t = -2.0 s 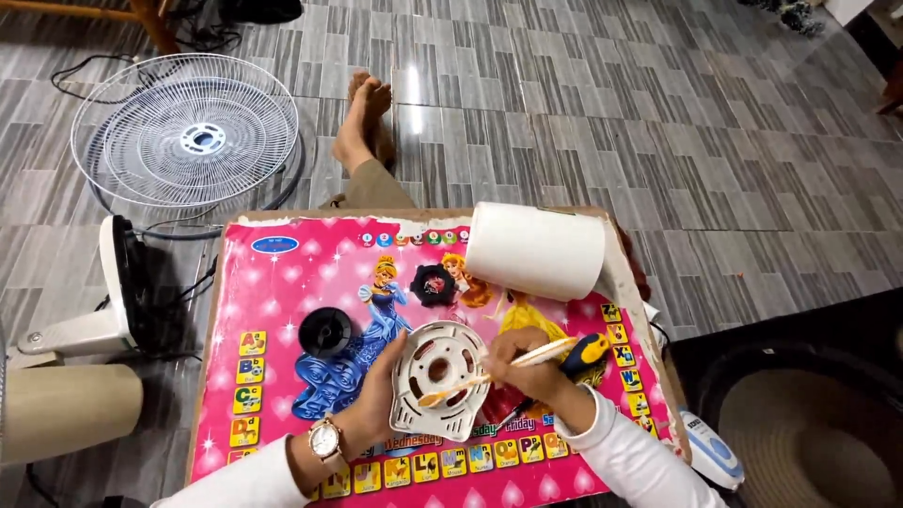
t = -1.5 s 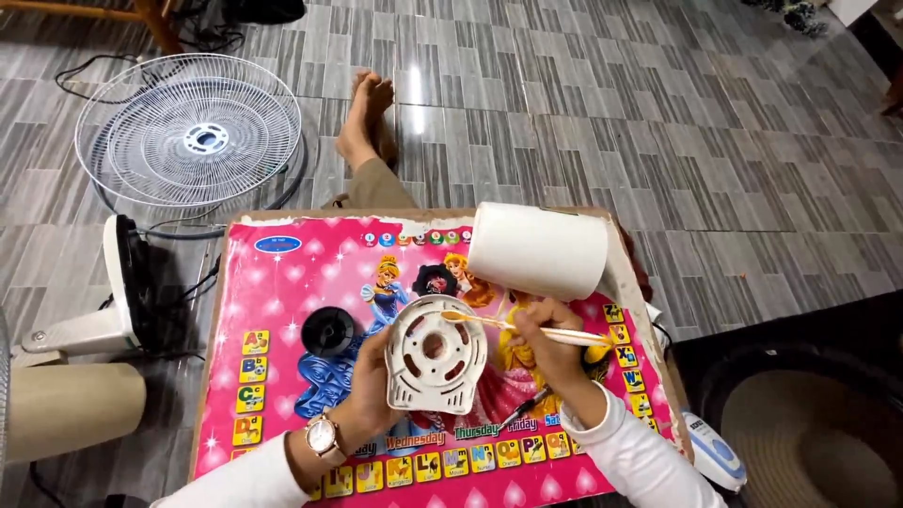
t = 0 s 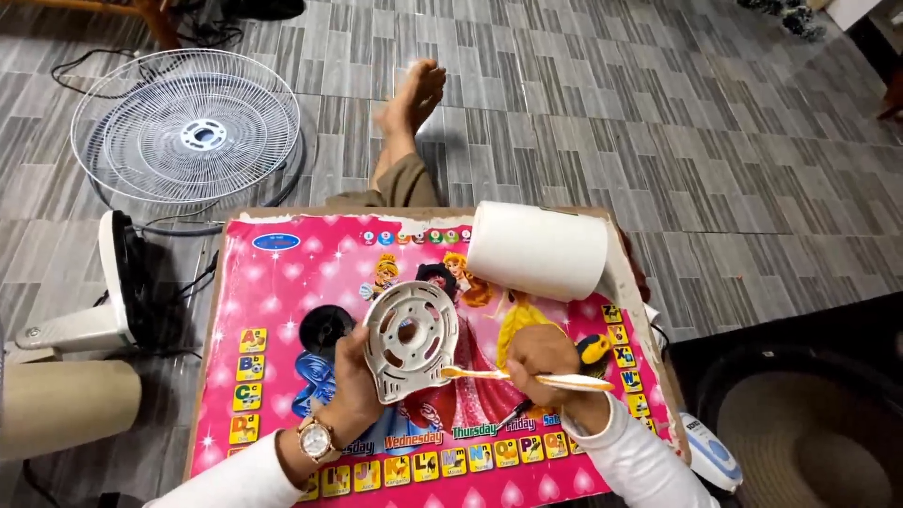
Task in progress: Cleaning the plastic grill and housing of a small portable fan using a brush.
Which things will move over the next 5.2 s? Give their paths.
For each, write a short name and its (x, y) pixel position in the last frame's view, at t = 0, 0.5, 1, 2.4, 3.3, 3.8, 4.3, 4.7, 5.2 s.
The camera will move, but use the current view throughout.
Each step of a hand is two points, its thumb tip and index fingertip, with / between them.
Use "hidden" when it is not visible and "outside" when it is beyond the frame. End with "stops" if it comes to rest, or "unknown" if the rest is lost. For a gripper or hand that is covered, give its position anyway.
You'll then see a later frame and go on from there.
white slotted round motor cover: (411, 339) (404, 333) (411, 337) (450, 403) (446, 328) (430, 307) (436, 315) (438, 315) (452, 330)
white and orange toothbrush: (526, 378) (525, 379) (533, 367) (554, 332) (537, 330) (545, 332) (540, 322) (525, 338) (518, 343)
left hand: (360, 331)/(396, 313) (355, 325)/(389, 305) (359, 324)/(397, 313) (434, 450)/(458, 352) (425, 344)/(431, 315) (407, 334)/(410, 294) (412, 338)/(417, 304) (411, 337)/(419, 306) (404, 331)/(441, 323)
right hand: (507, 365)/(531, 379) (510, 367)/(529, 379) (524, 355)/(541, 367) (556, 315)/(561, 313) (538, 317)/(547, 322) (552, 318)/(551, 325) (552, 312)/(564, 323) (529, 332)/(537, 339) (525, 343)/(530, 340)

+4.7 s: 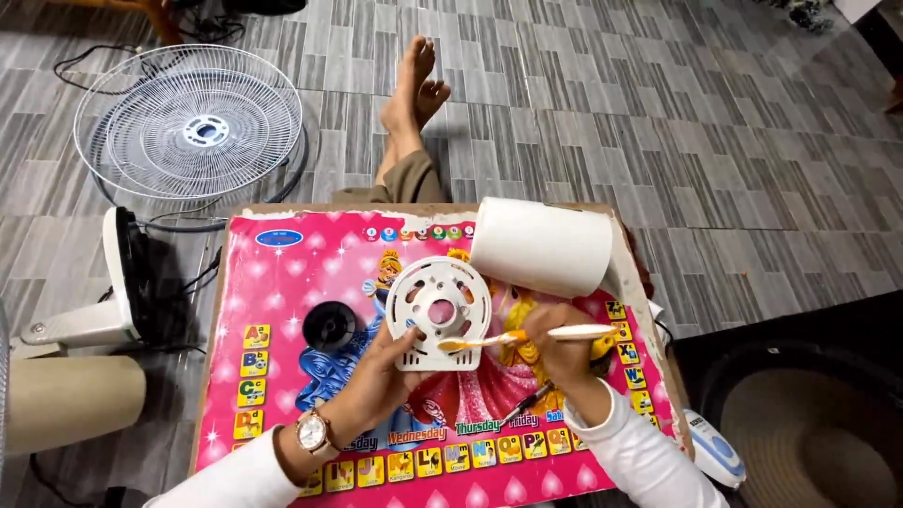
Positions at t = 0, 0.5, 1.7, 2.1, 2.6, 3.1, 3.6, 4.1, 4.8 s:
white slotted round motor cover: (439, 313) (453, 328) (427, 309) (419, 306) (421, 307) (426, 311) (442, 327) (442, 343) (430, 347)
white and orange toothbrush: (526, 336) (519, 341) (511, 351) (525, 344) (544, 319) (544, 327) (567, 304) (508, 316) (505, 377)
left hand: (412, 335)/(420, 303) (405, 329)/(443, 321) (412, 341)/(422, 320) (417, 340)/(431, 318) (419, 339)/(431, 316) (421, 344)/(431, 313) (422, 363)/(436, 336) (382, 340)/(449, 344) (357, 317)/(436, 315)
right hand: (531, 330)/(539, 337) (527, 342)/(532, 339) (511, 352)/(523, 351) (528, 335)/(544, 345) (551, 311)/(560, 326) (546, 319)/(554, 331) (589, 319)/(569, 292) (492, 337)/(491, 313) (506, 380)/(490, 376)

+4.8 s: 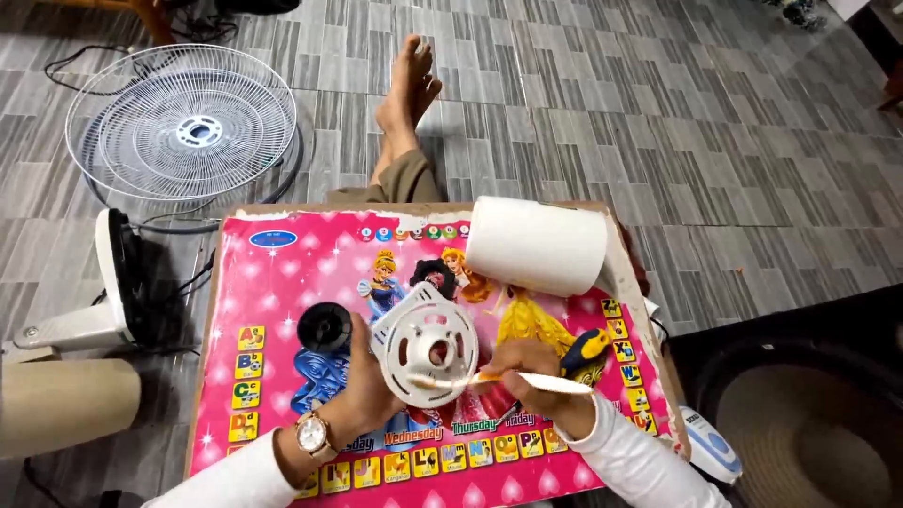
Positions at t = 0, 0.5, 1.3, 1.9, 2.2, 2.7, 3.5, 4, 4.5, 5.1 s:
white slotted round motor cover: (426, 347) (423, 346) (417, 337) (441, 356) (443, 374) (444, 373) (412, 311) (414, 313) (418, 322) (445, 364)
white and orange toothbrush: (501, 377) (498, 387) (487, 381) (494, 392) (496, 389) (498, 388) (504, 359) (507, 364) (541, 345) (510, 372)
left hand: (352, 318)/(432, 315) (352, 316)/(424, 315) (343, 312)/(415, 307) (381, 321)/(444, 329) (388, 323)/(450, 343) (389, 321)/(447, 343) (412, 343)/(438, 328) (409, 363)/(426, 357) (410, 371)/(436, 343) (410, 388)/(426, 366)
right hand: (503, 379)/(486, 376) (491, 375)/(502, 392) (479, 383)/(477, 382) (489, 381)/(486, 392) (489, 379)/(491, 393) (492, 377)/(486, 392) (508, 350)/(495, 357) (512, 354)/(503, 363) (543, 328)/(531, 347) (505, 368)/(513, 377)

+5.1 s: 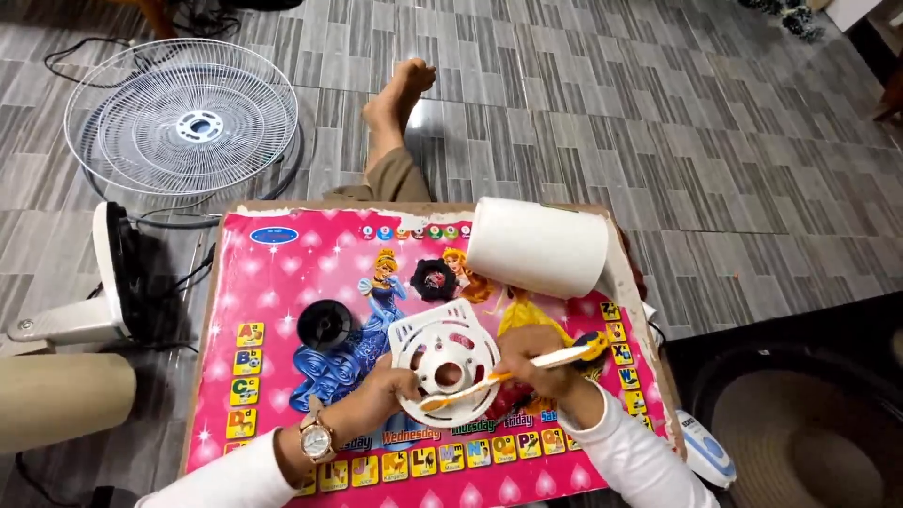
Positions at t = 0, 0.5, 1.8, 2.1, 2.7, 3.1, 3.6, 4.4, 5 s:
white slotted round motor cover: (444, 364) (440, 360) (437, 372) (445, 391) (438, 371) (434, 341) (472, 365) (442, 350) (438, 334)
white and orange toothbrush: (511, 373) (517, 367) (515, 373) (545, 348) (527, 372) (577, 297) (516, 314) (537, 365) (511, 359)
left hand: (409, 388)/(425, 366) (403, 388)/(424, 345) (410, 347)/(432, 362) (423, 362)/(441, 382) (410, 347)/(432, 365) (421, 358)/(421, 337) (438, 366)/(418, 293) (392, 325)/(425, 325) (390, 323)/(427, 314)
right hand: (505, 369)/(513, 378) (513, 359)/(513, 371) (511, 365)/(522, 372) (544, 336)/(549, 349) (525, 358)/(533, 370) (597, 280)/(579, 282) (503, 323)/(504, 311) (532, 353)/(522, 366) (514, 350)/(497, 361)

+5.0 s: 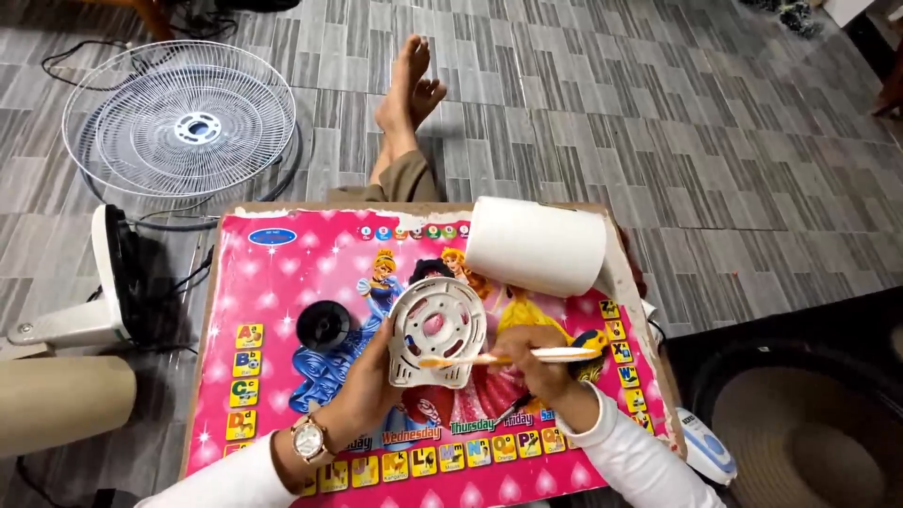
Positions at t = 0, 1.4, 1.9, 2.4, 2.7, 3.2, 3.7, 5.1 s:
white slotted round motor cover: (436, 333) (308, 253) stops
white and orange toothbrush: (509, 357) (615, 259) (584, 312) (512, 415) (586, 301) (474, 287) (474, 288) (547, 276)
white cylindrical motor housing: (536, 246) (541, 239) (521, 251) (458, 364) (445, 370) (444, 369) (446, 373) (435, 374)
black scalloped lock nut: (432, 272) (432, 272) (432, 272) (432, 272) (432, 272) (432, 272) (432, 272) (515, 274)
left hand: (388, 322)/(425, 313) (273, 239)/(258, 221) (305, 253)/(260, 212) (427, 423)/(434, 322) (405, 423)/(418, 316) (386, 414)/(424, 311) (385, 445)/(424, 313) (382, 428)/(417, 319)
right hand: (512, 348)/(495, 359) (588, 246)/(613, 234) (550, 294)/(574, 305) (489, 443)/(497, 437) (541, 311)/(567, 290) (496, 362)/(471, 299) (496, 368)/(467, 308) (520, 294)/(530, 273)

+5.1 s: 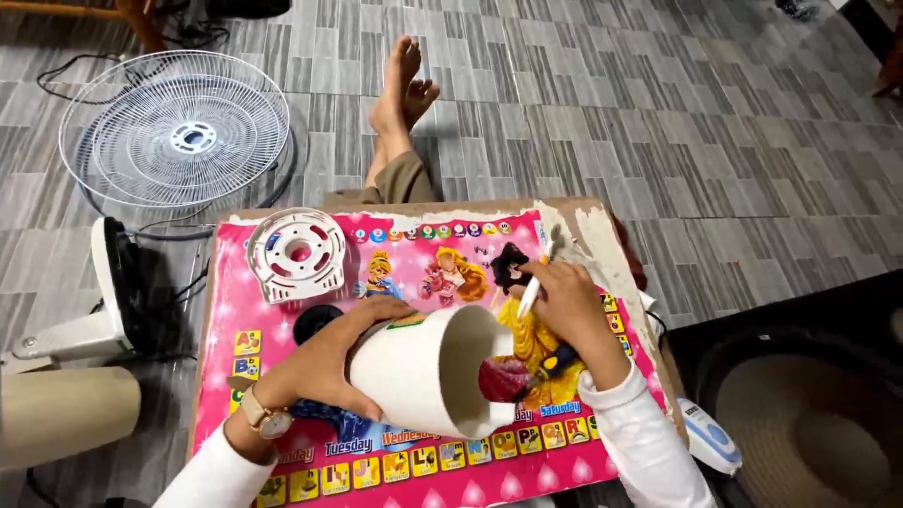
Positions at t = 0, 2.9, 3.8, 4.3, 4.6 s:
white and orange toothbrush: (542, 271) (461, 298) stops
white cylindrical motor housing: (432, 371) (419, 390) (420, 391) (419, 394) (425, 398)
left hand: (380, 426)/(412, 317) (395, 323)/(408, 307) (398, 325)/(412, 310) (414, 445)/(451, 389) (419, 491)/(455, 392)

